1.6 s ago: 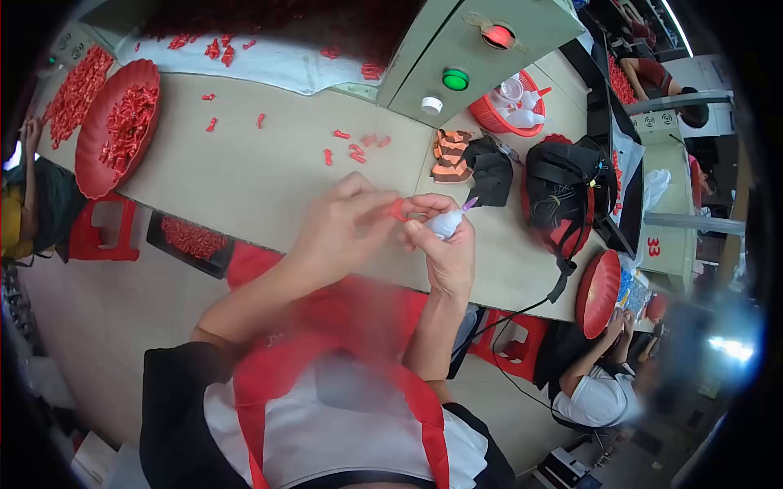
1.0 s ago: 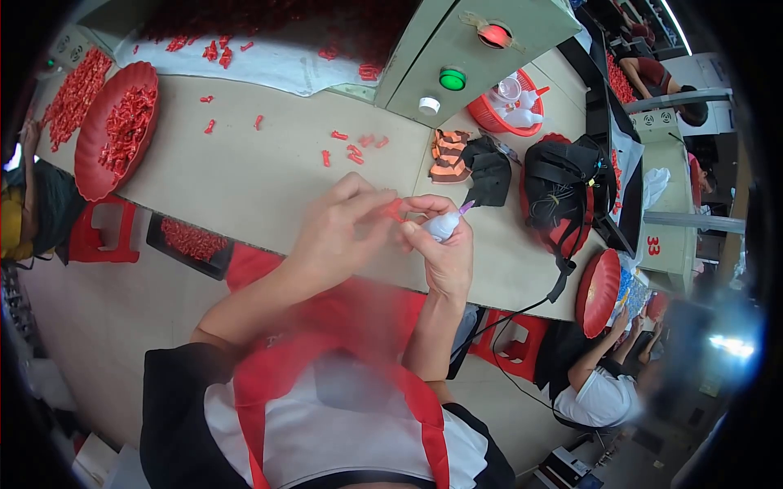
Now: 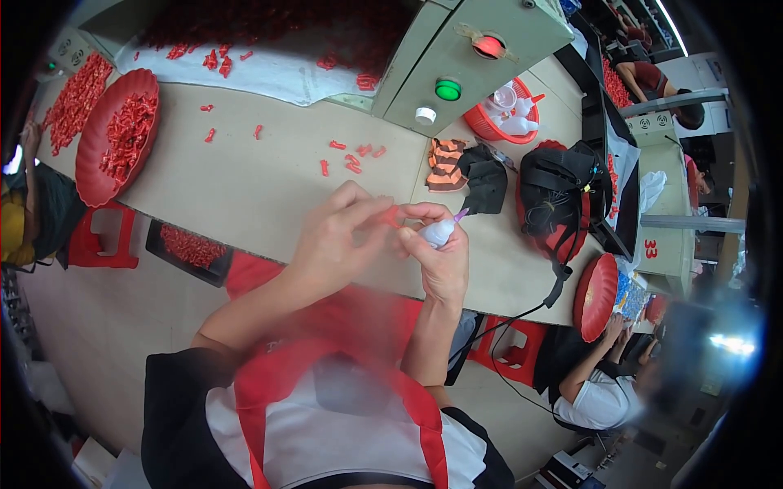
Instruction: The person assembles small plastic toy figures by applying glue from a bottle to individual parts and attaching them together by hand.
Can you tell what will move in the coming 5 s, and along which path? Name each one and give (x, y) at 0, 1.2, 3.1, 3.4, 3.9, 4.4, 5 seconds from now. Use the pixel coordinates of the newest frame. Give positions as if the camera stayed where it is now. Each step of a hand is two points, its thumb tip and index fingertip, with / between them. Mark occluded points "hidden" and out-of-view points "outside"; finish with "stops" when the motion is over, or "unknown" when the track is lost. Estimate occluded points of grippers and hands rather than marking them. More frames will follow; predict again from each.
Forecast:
white glue bottle with purple nozzle: (438, 232) (433, 233) (416, 232) (403, 241) (419, 232) (438, 239) (434, 303)
red plastic toy figure: hidden hidden hidden hidden (346, 170) (384, 224) (370, 212)
left hand: (375, 226)/(388, 201) (376, 230)/(386, 203) (128, 128)/(123, 126) (220, 51)/(212, 45) (328, 170)/(340, 156) (370, 219)/(390, 207) (358, 213)/(375, 194)
right hand: (403, 232)/(410, 209) (398, 233)/(404, 211) (390, 232)/(405, 204) (375, 235)/(385, 211) (390, 229)/(407, 202) (411, 246)/(430, 214) (410, 298)/(438, 266)

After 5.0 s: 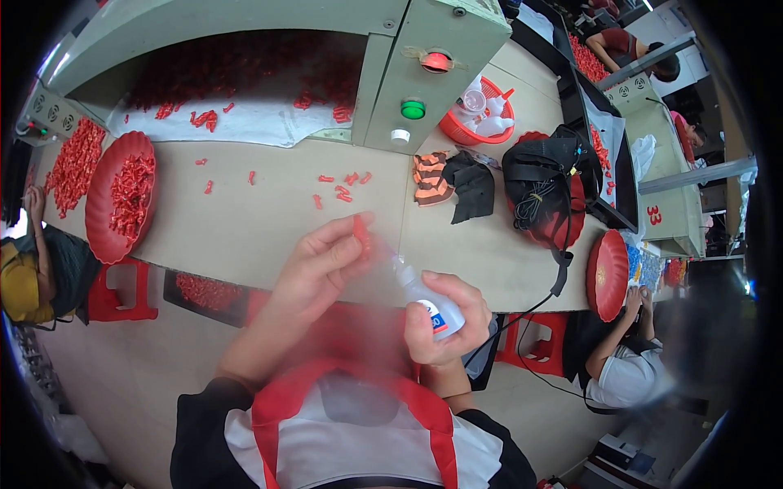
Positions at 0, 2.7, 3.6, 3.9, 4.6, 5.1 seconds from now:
white glue bottle with purple nozzle: (429, 308) (425, 313) (424, 309) (420, 282) (400, 200) (411, 252)
red plastic toy figure: (362, 235) (361, 238) (360, 237) (341, 231) (320, 226) (353, 237)
small red plastic limb piece: (365, 177) (365, 177) (365, 177) (365, 177) (374, 193) hidden
left hand: (350, 238)/(365, 217) (346, 240)/(362, 218) (348, 240)/(361, 217) (326, 232)/(339, 211) (304, 224)/(320, 209) (340, 242)/(350, 219)
right hand: (407, 307)/(429, 274) (397, 305)/(415, 279) (401, 299)/(415, 274) (399, 277)/(408, 255) (379, 202)/(382, 193) (366, 254)/(373, 244)

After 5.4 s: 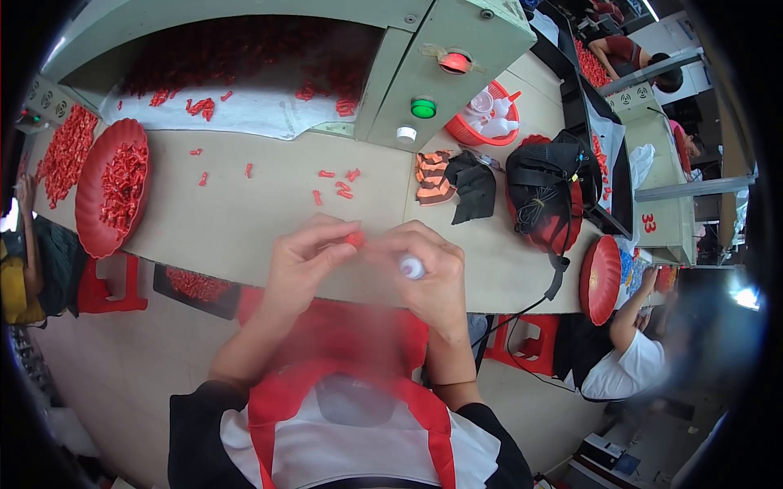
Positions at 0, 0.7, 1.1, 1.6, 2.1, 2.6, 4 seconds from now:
white glue bottle with purple nozzle: (411, 267) (402, 290) (413, 291) (411, 304) (422, 268) (409, 251) (431, 256)
red plastic toy figure: (355, 240) (355, 238) (353, 247) (354, 253) (355, 252) (340, 257) (368, 269)
left hand: (348, 248)/(357, 225) (349, 251)/(355, 229) (347, 256)/(350, 239) (347, 262)/(353, 246) (343, 263)/(352, 247) (324, 257)/(339, 242) (347, 260)/(379, 256)
right hand: (374, 257)/(380, 244) (373, 258)/(378, 250) (370, 267)/(378, 258) (380, 275)/(379, 265) (374, 269)/(382, 260) (372, 262)/(376, 252) (386, 276)/(399, 258)

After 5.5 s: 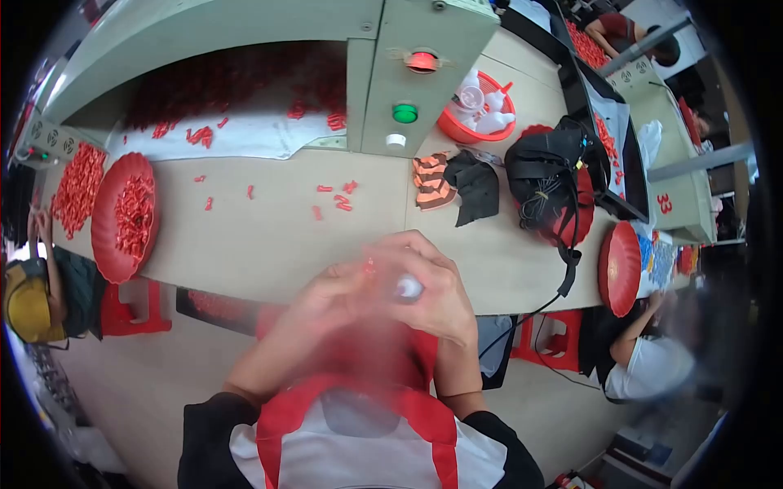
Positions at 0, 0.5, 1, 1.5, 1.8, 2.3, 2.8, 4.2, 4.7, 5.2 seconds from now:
white glue bottle with purple nozzle: (409, 287) (390, 276) (390, 289) (381, 299) (375, 305) (373, 305) hidden (333, 246) (253, 190) (344, 259)
red plastic toy figure: (369, 267) (353, 264) (308, 234) (307, 238) (308, 238) (309, 237) (310, 239) (237, 243) (211, 258) (281, 250)
small red plastic limb piece: (251, 192) (251, 192) (251, 192) (251, 192) (251, 192) (251, 192) (251, 192) (251, 192) (267, 219) (292, 257)
left hand: (351, 268)/(380, 265) (347, 276)/(360, 253) (314, 254)/(307, 224) (314, 257)/(305, 227) (315, 257)/(307, 227) (316, 257)/(308, 228) (316, 258)/(308, 229) (247, 259)/(237, 236) (222, 271)/(209, 251) (287, 262)/(276, 235)
right hand: (373, 303)/(371, 253) (360, 285)/(361, 243) (371, 296)/(392, 264) unknown

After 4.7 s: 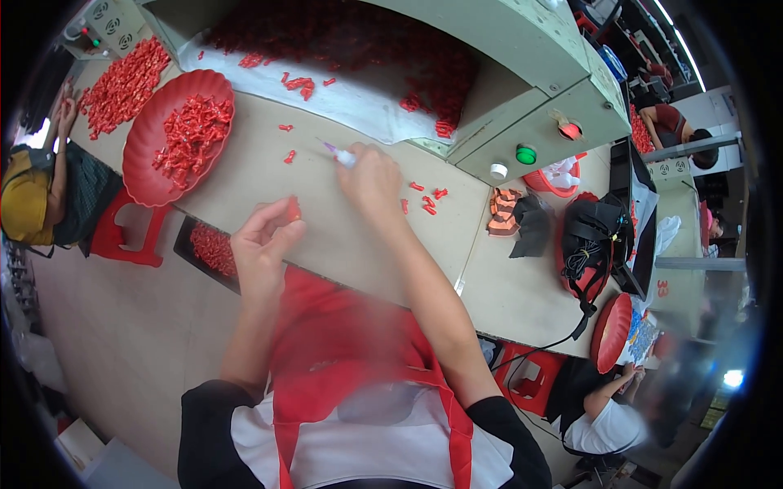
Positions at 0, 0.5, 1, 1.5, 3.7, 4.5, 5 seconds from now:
white glue bottle with purple nozzle: (345, 158) (445, 260) (458, 274) (477, 264) (441, 236) (443, 242) (512, 254)
red plastic toy figure: (292, 210) (383, 230) (412, 243) (429, 248) hidden (403, 236) (406, 233)
small red plastic limb piece: (370, 197) (404, 243) (433, 255) (449, 257) hidden hidden hidden
left hand: (301, 228)/(292, 202) (383, 243)/(385, 215) (405, 253)/(416, 227) (423, 257)/(436, 232) (386, 222)/(398, 225) (376, 212)/(393, 207) (387, 208)/(417, 229)
right hand: (344, 168)/(354, 160) (406, 251)/(408, 243) (429, 262)/(438, 254) (443, 266)/(449, 257) (417, 259)/(434, 243) (425, 267)/(440, 236) (503, 241)/(513, 241)

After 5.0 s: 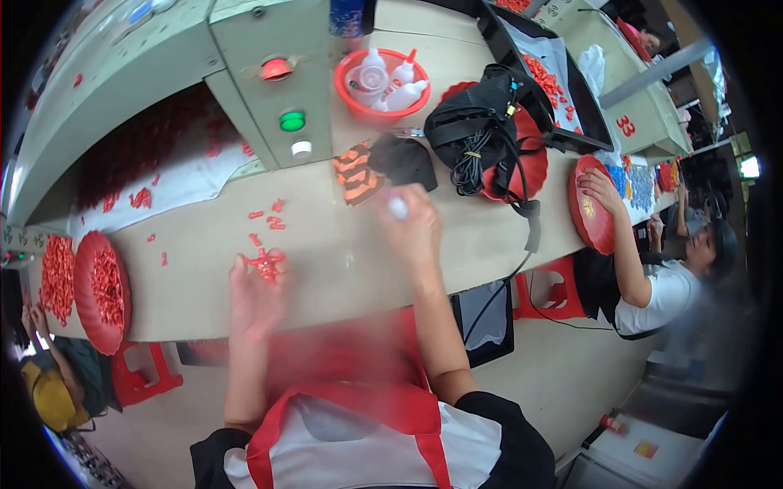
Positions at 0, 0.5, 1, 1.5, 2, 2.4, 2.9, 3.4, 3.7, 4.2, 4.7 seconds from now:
white glue bottle with purple nozzle: (396, 208) (381, 202) (383, 216) (340, 284) (435, 205) (399, 221) (358, 225) (352, 222) stops
red plastic toy figure: (266, 263) (290, 264) (299, 265) (305, 274) (313, 283) (301, 270) (285, 266) (282, 262) (281, 265) (276, 265) (267, 284)
orange and brown striped cloth: (356, 172) (356, 184) (338, 219) (310, 277) (390, 158) (361, 154) stops
left hand: (235, 253)/(272, 253) (254, 249)/(298, 250) (266, 251)/(303, 251) (310, 289)/(324, 296) (289, 265)/(325, 268) (269, 250)/(308, 256) (256, 249)/(291, 253) (252, 244)/(287, 246) (251, 247)/(287, 250) (244, 248)/(281, 251) (234, 266)/(270, 267)
right hand: (377, 202)/(389, 195) (356, 205)/(362, 197) (343, 225)/(344, 221) (331, 304)/(324, 283) (401, 199)/(410, 178) (369, 218)/(373, 201) (339, 224)/(348, 217) stops

